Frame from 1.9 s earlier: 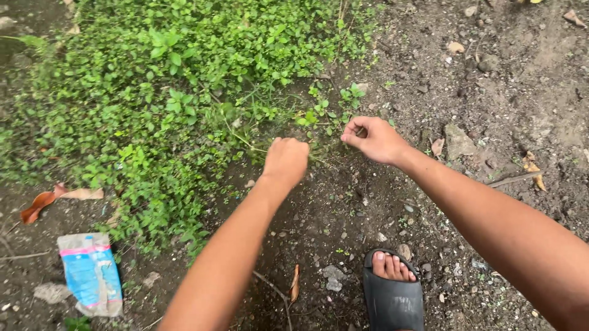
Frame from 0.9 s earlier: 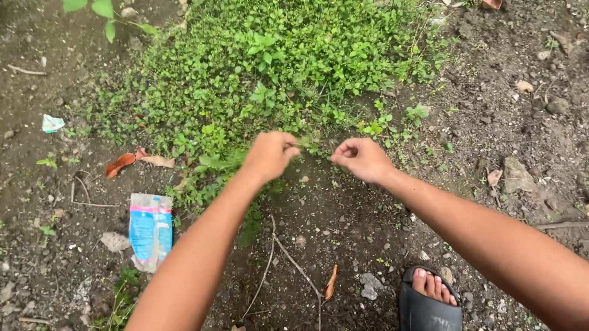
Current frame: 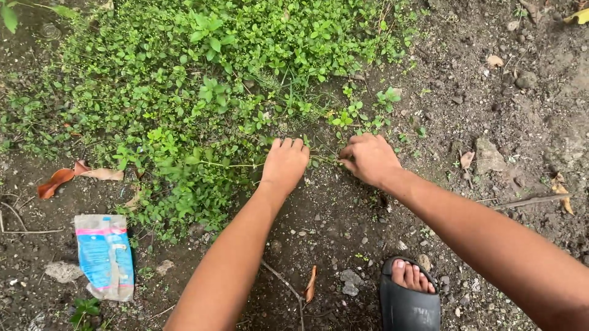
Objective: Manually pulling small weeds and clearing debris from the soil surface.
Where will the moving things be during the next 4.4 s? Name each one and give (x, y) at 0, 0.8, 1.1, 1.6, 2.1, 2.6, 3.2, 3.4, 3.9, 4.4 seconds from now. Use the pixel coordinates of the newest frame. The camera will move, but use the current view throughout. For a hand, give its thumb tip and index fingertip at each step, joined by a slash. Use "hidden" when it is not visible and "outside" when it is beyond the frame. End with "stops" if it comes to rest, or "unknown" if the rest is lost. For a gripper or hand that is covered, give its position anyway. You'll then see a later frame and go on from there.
long-stemmed weed with broad oval leaves: (253, 166) (251, 170) (252, 171) (254, 178) (259, 180) (258, 185) (243, 186) (265, 181) (275, 187) (182, 228)
left hand: (295, 161)/(300, 154) (292, 160)/(293, 152) (291, 169)/(293, 162) (291, 180)/(295, 175) (302, 190)/(300, 186) (291, 210)/(299, 206) (273, 174)/(267, 174) (282, 175)/(278, 174) (282, 186)/(268, 190) (110, 228)/(117, 234)
right hand: (343, 165)/(343, 157) (347, 167)/(346, 163) (346, 167)/(347, 163) (352, 175)/(347, 157) (347, 170)/(349, 170) (335, 165)/(337, 160) (296, 174)/(293, 171) (292, 177)/(287, 176) (293, 177)/(285, 174) (170, 219)/(163, 213)

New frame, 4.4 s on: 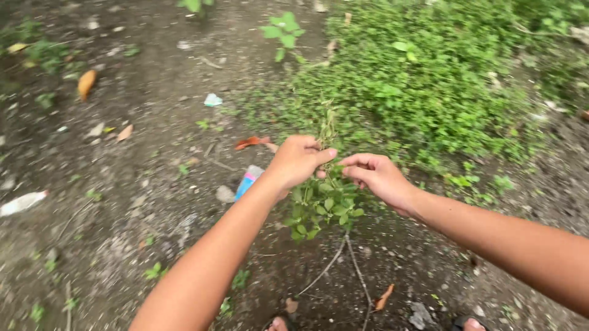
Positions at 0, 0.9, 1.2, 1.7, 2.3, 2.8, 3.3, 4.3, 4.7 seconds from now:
long-stemmed weed with broad oval leaves: (322, 191) (176, 242) (167, 243) (167, 229) (168, 237) stops
bushy weed with small bright green leaves: (330, 169) (330, 169) (330, 169) (330, 169) (330, 169) (330, 169) (330, 169) (313, 149) (305, 148)
left hand: (335, 152)/(328, 159) (195, 229)/(187, 215) (193, 260)/(184, 214) (173, 231)/(171, 207) (212, 221)/(221, 200) (217, 214)/(200, 196) (261, 186)/(261, 177) (338, 198)/(340, 156) (305, 170)/(302, 162)
right hand: (347, 170)/(340, 167) (210, 204)/(207, 203) (222, 207)/(219, 206) (223, 206)/(221, 205) (233, 206)/(232, 204) (244, 203)/(241, 201) (295, 183)/(292, 178) (379, 190)/(377, 188) (384, 187)/(383, 186)

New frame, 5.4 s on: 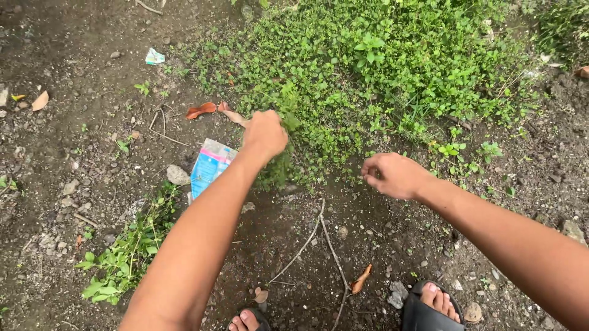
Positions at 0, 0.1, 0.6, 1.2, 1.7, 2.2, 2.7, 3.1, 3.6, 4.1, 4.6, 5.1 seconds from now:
bushy weed with small bright green leaves: (279, 129) (276, 127) (265, 123) (284, 129) (303, 136) (307, 153) (335, 154) (399, 136) (437, 151) (354, 154) (283, 165) (177, 215)
left hand: (278, 134)/(274, 128) (276, 124)/(269, 120) (268, 143)/(246, 126) (294, 125)/(291, 135) (306, 139)/(310, 151) (320, 174)/(324, 186) (310, 166)/(305, 157) (306, 119)/(309, 116) (350, 135)/(351, 132) (360, 134)/(353, 137) (290, 142)/(290, 139) (192, 179)/(193, 170)
right hand: (368, 178)/(366, 176) (367, 176)/(364, 175) (361, 167)/(359, 171) (327, 134)/(328, 141) (309, 120)/(312, 130) (315, 142)/(318, 155) (342, 143)/(350, 151) (410, 121)/(418, 131) (453, 147)/(456, 155) (362, 160)/(371, 163) (324, 164)/(322, 162) (252, 179)/(247, 175)

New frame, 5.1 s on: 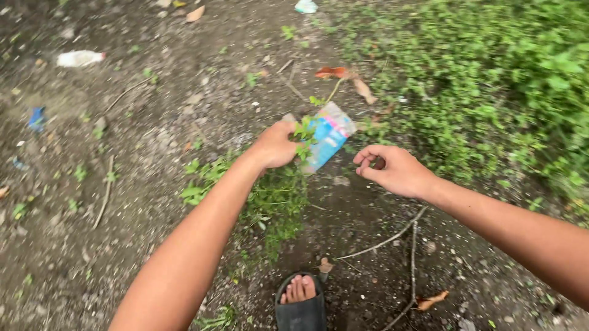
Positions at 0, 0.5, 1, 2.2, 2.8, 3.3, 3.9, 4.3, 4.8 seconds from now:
bushy weed with small bright green leaves: (287, 175) (253, 187) (246, 189) stops
thin wiry weed sprig with tiny leaves: hidden hidden (385, 158) (378, 162) (397, 146) (386, 157) (383, 160) (400, 145) (426, 162)
left hand: (309, 148)/(308, 139) (262, 141)/(258, 124) (368, 169)/(371, 157) (363, 170)/(361, 165) (370, 137)/(375, 133) (370, 170)/(369, 163) (370, 177)/(369, 165) (393, 155)/(392, 147) (409, 164)/(419, 158)
right hand: (363, 171)/(358, 164) (346, 170)/(343, 165) (420, 178)/(420, 170) (467, 219)/(464, 207) (454, 201)/(453, 196) (436, 190)/(434, 184) (432, 184)/(430, 177) (448, 177)/(447, 170) (437, 172)/(439, 149)

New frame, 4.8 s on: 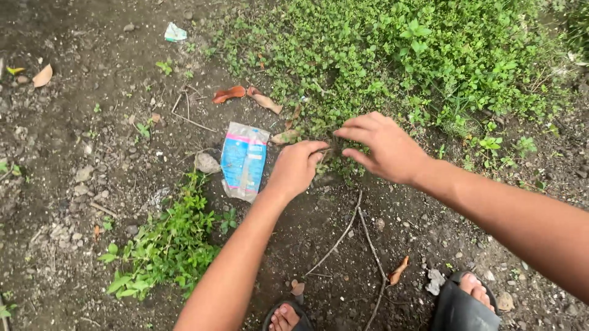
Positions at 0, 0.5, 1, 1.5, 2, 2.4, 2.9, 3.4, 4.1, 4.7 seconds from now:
thin wiry weed sprig with tiny leaves: (333, 147) (325, 154) (316, 151) (315, 149) (310, 166) (270, 172) (149, 203) (162, 196) hidden hidden
left hand: (320, 154)/(326, 146) (320, 153)/(319, 149) (313, 154)/(310, 149) (309, 148)/(308, 148) (304, 166)/(305, 167) (258, 159)/(258, 156) (131, 206)/(131, 202) (130, 206)/(129, 179) (305, 178)/(307, 173) (366, 171)/(361, 173)
right hand: (343, 154)/(337, 134) (332, 158)/(330, 147) (322, 154)/(323, 148) (318, 155)/(318, 145) (327, 160)/(314, 160) (281, 172)/(269, 152) (212, 200)/(202, 184) (236, 194)/(228, 179) (364, 175)/(358, 167) (437, 173)/(434, 165)

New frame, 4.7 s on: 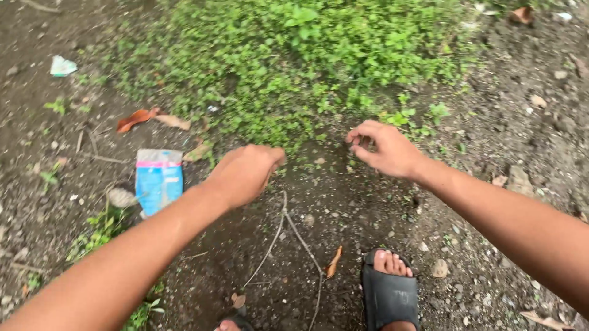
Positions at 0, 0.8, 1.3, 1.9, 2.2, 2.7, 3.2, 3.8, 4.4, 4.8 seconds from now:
small green leafy seedling: (438, 112) (438, 112) (438, 112) (438, 112) (438, 112) (438, 112) (438, 112) (438, 112) (416, 89) (403, 74)
left hand: (274, 166)/(272, 168) (368, 139)/(367, 122) (382, 153)/(389, 137) (390, 152)/(397, 145) (389, 153)/(392, 149) (393, 152)/(393, 149) (389, 155)/(392, 150) (391, 179)/(398, 170) (374, 138)/(373, 139) (378, 123)/(372, 124)
right hand: (354, 149)/(350, 141) (420, 140)/(418, 131) (419, 147)/(419, 134) (424, 138)/(421, 128) (424, 140)/(422, 131) (426, 137)/(423, 128) (424, 131)/(422, 121) (408, 118)/(407, 107) (396, 100)/(402, 86) (384, 85)/(391, 80)

